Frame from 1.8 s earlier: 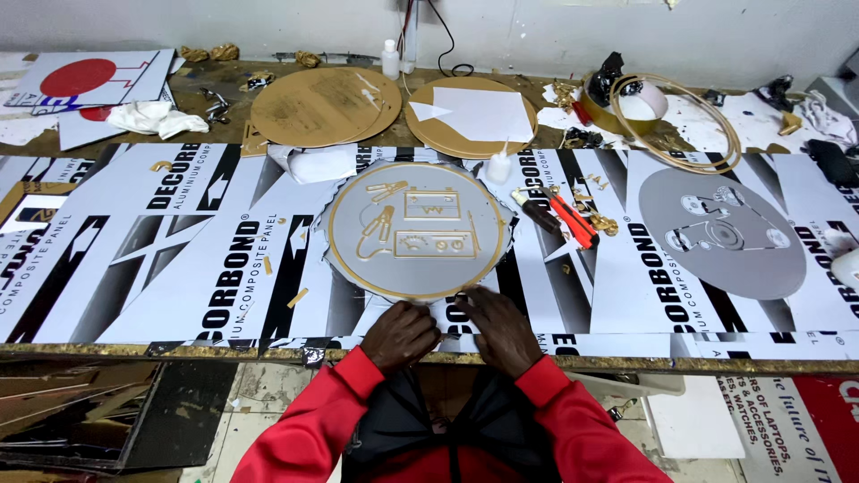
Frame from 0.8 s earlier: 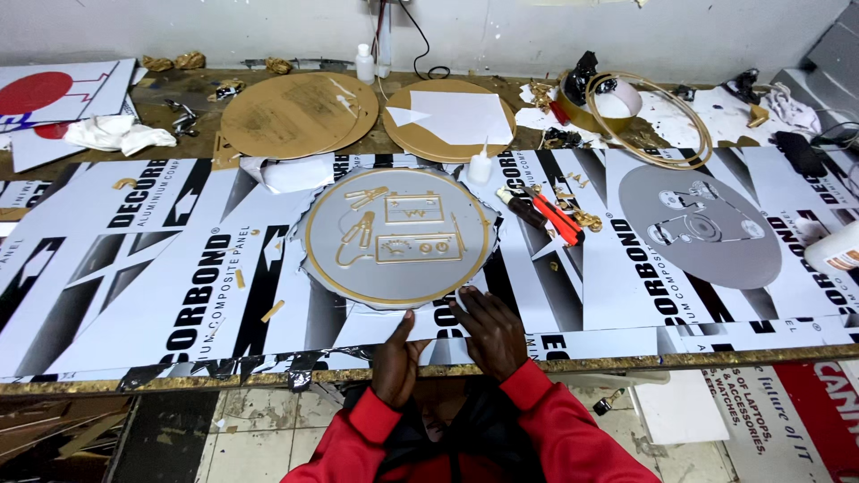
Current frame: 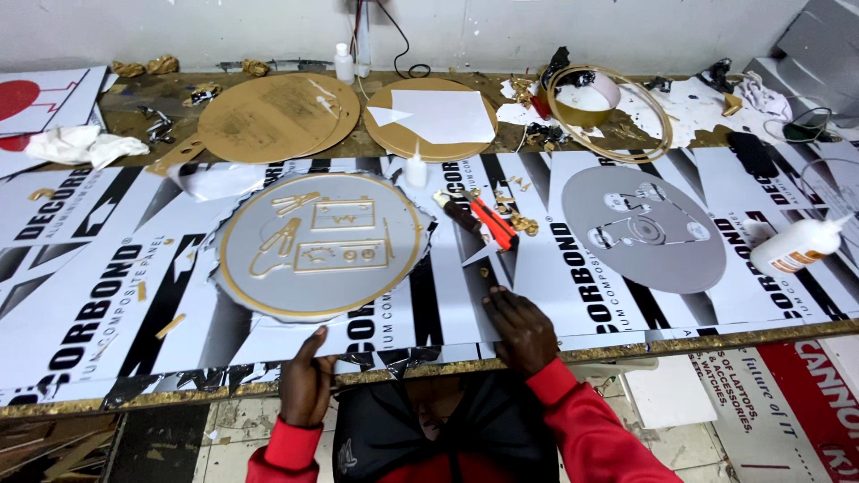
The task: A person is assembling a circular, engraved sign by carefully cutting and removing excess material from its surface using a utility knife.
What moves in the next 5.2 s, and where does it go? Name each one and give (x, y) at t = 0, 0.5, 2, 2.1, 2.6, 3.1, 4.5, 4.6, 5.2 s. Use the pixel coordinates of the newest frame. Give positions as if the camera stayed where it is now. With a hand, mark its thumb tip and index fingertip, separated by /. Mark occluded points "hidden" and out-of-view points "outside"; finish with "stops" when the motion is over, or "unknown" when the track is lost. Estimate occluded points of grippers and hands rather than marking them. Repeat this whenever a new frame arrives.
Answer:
long printed aluminium composite panel: (483, 262) (493, 259) (487, 257) (481, 258) (471, 257) (461, 261) (454, 254) stops
small white glue bottle: (416, 170) (416, 170) (416, 170) (416, 170) (416, 170) (416, 170) (318, 180) (323, 186) (362, 224)
orange utility knife: (494, 224) (494, 224) (494, 224) (494, 224) (494, 224) (494, 224) (416, 211) (426, 208) (483, 234)
dark brown spray bottle with nozzle: (460, 215) (460, 215) (460, 215) (460, 215) (460, 215) (460, 215) (386, 214) (401, 217) (465, 241)
left hand: (328, 356)/(327, 330) (313, 347)/(312, 333) (348, 340)/(349, 338) (340, 341)/(343, 328) (449, 319)/(450, 306) (414, 344)/(414, 337) (320, 183)/(301, 168) (324, 190)/(314, 177) (371, 222)/(370, 218)
right hand: (505, 339)/(484, 300) (484, 342)/(468, 308) (568, 339)/(552, 296) (553, 342)/(545, 298) (542, 330)/(526, 297) (519, 344)/(503, 318) (366, 259)/(363, 248) (382, 260)/(374, 252) (441, 276)/(430, 273)

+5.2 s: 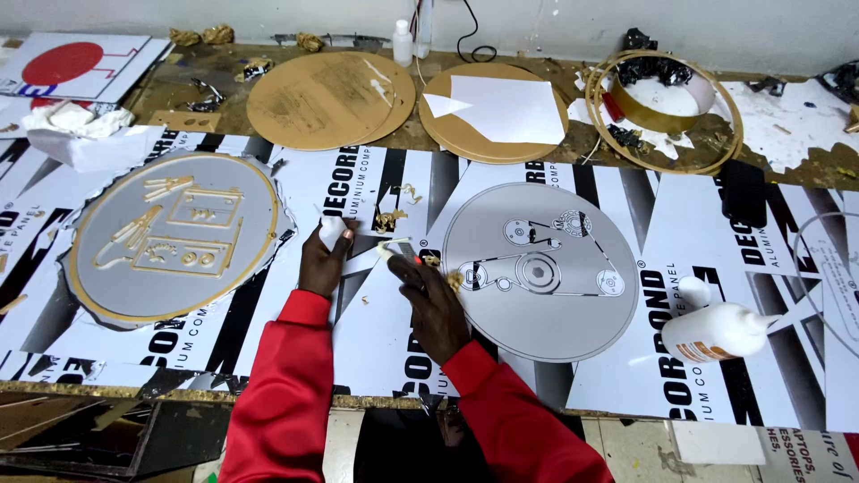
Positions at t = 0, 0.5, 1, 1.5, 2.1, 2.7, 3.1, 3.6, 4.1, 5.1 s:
small white glue bottle: (331, 231) (339, 229) (397, 224) stops
orange utility knife: (429, 264) (445, 252) (463, 258) (456, 268) (541, 279) (567, 289) (450, 300) (435, 302) (588, 293) (553, 300)
dark brown spray bottle with nozzle: (404, 270) (447, 222) (461, 224) (450, 234) (523, 238) (508, 266) (433, 264) (411, 244) (417, 249) (417, 249)
crumpled brown paper scrap: (454, 279) (454, 279) (454, 279) (435, 287) (364, 244) (370, 255) (346, 256) stops
left hand: (351, 229)/(353, 224) (358, 229)/(358, 226) (418, 232)/(405, 219) (433, 284)/(423, 260) (373, 247)/(376, 258) (380, 247)/(374, 247) (434, 295)/(412, 262) (413, 291)/(389, 263) (467, 292)/(471, 281) (468, 294)/(484, 275)
right hand: (416, 296)/(403, 291) (448, 265)/(447, 244) (466, 268)/(470, 242) (457, 278)/(459, 251) (530, 284)/(537, 257) (501, 309)/(506, 292) (433, 303)/(427, 274) (431, 292)/(426, 269) (521, 296)/(524, 264) (518, 325)/(498, 298)

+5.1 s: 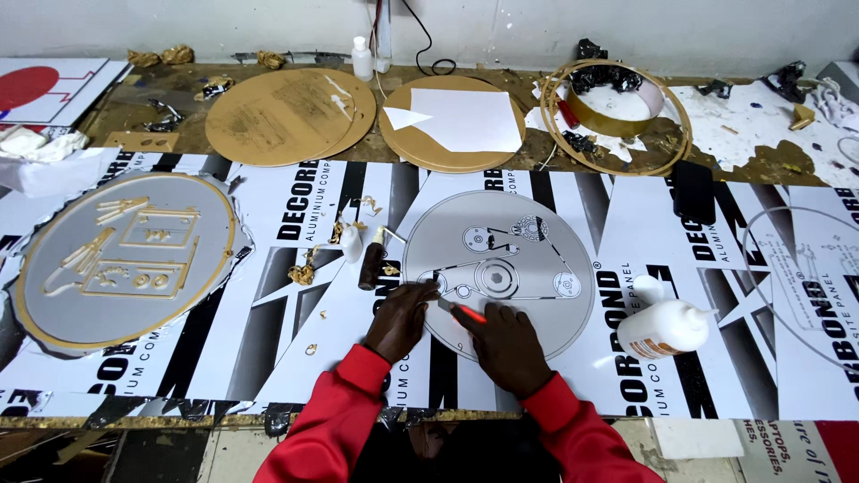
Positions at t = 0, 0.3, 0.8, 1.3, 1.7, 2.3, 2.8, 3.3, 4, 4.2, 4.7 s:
right hand: (473, 335)/(452, 309) (467, 334)/(449, 305) (462, 327)/(444, 309) (463, 323)/(443, 293) (466, 331)/(446, 305) stops

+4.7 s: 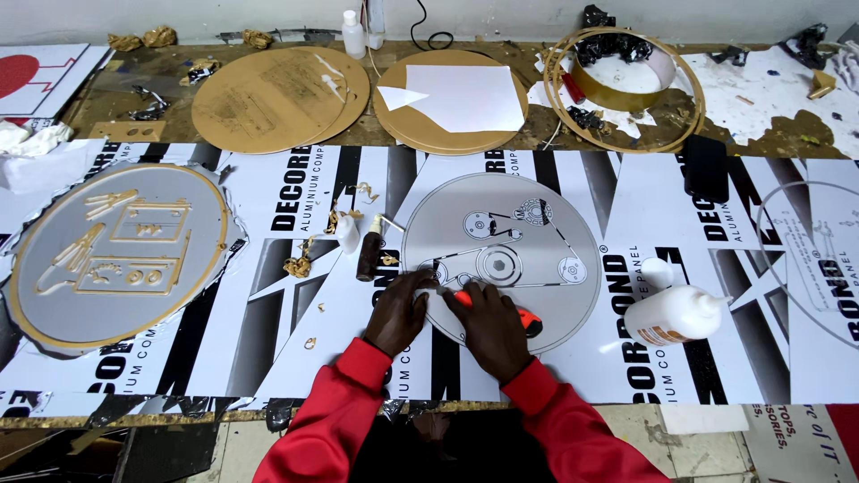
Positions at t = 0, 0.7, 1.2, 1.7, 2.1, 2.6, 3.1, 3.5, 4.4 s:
left hand: (423, 295)/(433, 274) (422, 295)/(433, 274) (422, 294)/(434, 273) (431, 285)/(443, 260) (430, 289)/(452, 255) (411, 260)/(416, 238) (396, 265)/(412, 262) (414, 294)/(430, 281) (413, 294)/(430, 280)
right hand: (473, 321)/(445, 291) (472, 321)/(446, 292) (466, 322)/(445, 288) (477, 303)/(458, 272) (478, 300)/(459, 272) (480, 299)/(466, 271) (472, 310)/(450, 286) (476, 310)/(446, 288) (470, 311)/(443, 288)

